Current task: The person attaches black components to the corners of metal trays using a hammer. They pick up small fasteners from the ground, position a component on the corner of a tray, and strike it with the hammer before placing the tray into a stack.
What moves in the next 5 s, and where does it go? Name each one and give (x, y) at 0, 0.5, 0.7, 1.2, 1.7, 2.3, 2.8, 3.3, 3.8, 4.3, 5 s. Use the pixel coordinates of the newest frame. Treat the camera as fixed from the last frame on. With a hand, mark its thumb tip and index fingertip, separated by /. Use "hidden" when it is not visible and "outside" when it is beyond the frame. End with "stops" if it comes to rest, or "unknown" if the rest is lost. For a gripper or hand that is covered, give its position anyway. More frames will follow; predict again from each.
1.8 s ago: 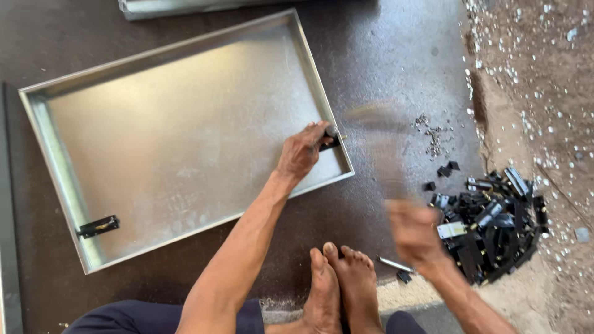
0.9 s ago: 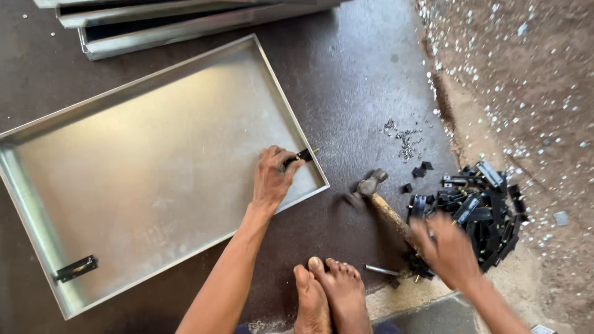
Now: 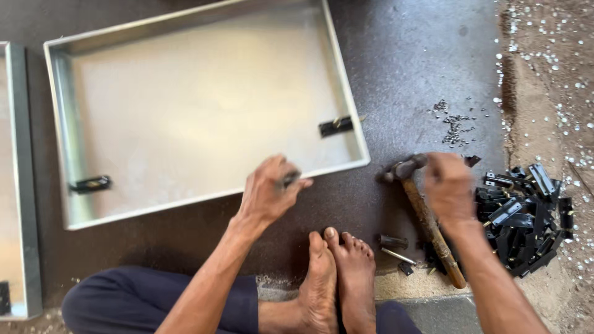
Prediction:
metal tray with two black latches: (204, 111) (210, 110) (205, 110) (205, 110) (199, 105) (198, 95) (198, 95) (198, 95) (198, 95) (186, 104) (164, 108)
hammer with wooden handle: (425, 218) (425, 218) (405, 198) (374, 175) (372, 167) (363, 168) (390, 145) (483, 160) (501, 188) (393, 183) (387, 191)
small steel punch: (290, 178) (304, 166) hidden hidden hidden hidden hidden hidden hidden hidden hidden
left hand: (309, 181)/(295, 178) (315, 171)/(306, 163) (314, 170)/(309, 165) (314, 171)/(311, 167) (313, 171)/(310, 167) (314, 161)/(311, 153) (328, 118)/(318, 111) (317, 115)/(318, 111) (320, 114)/(320, 111) (336, 113)/(316, 103) (328, 113)/(307, 125)
right hand: (423, 162)/(421, 156) (372, 186)/(384, 169) (409, 223)/(429, 212) (384, 211)/(385, 227) (376, 204)/(379, 226) (375, 200)/(379, 222) (391, 189)/(388, 203) (417, 190)/(402, 200) (416, 196)/(402, 195) (400, 211)/(412, 202) (292, 178)/(291, 157)

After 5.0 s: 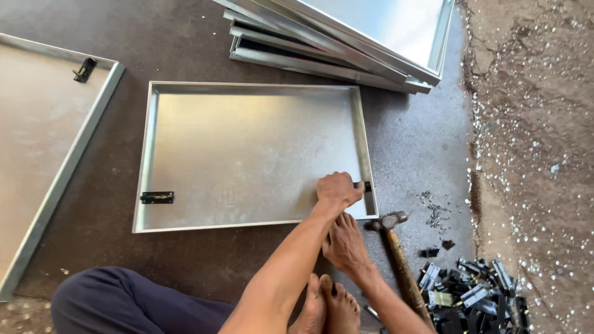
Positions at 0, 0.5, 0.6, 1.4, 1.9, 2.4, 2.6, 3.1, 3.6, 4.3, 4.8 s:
metal tray with two black latches: (255, 156) (269, 186) (257, 213) outside outside outside outside outside (61, 114) stops
small steel punch: hidden hidden hidden (38, 253) (60, 261) (61, 267) (68, 262) (67, 264) (184, 203) hidden hidden
plain metal tray: (381, 28) (381, 28) (381, 28) (381, 28) (381, 28) (381, 28) (381, 28) (381, 28) (381, 28) outside (326, 102)
left hand: (366, 184)/(344, 190) (297, 245)/(301, 261) (250, 260)/(262, 268) (32, 233)/(45, 242) (72, 249)/(63, 253) (77, 252)/(69, 254) (80, 252)/(71, 253) (80, 254)/(72, 256) (197, 193)/(198, 190) (327, 33)/(353, 41) (300, 150)/(296, 139)
right hand: (327, 235)/(329, 215) (344, 264)/(342, 255) (343, 289)/(340, 278) (88, 137)/(65, 134) (84, 124)/(84, 122) (102, 118)/(102, 123) (106, 120)/(107, 121) (99, 116)/(91, 117) (337, 48)/(348, 35) (378, 52)/(380, 41) (335, 192)/(319, 178)

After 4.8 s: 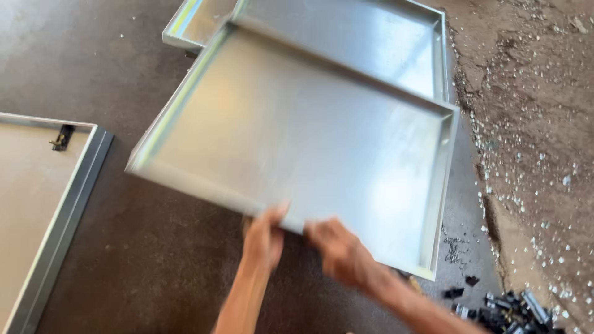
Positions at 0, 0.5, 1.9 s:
plain metal tray: (302, 148) (222, 230) (232, 240)
left hand: (283, 197)/(278, 184) (308, 302)/(289, 294) (317, 203)/(319, 189)
right hand: (325, 235)/(306, 223) (396, 277)/(396, 266) (451, 247)/(453, 249)

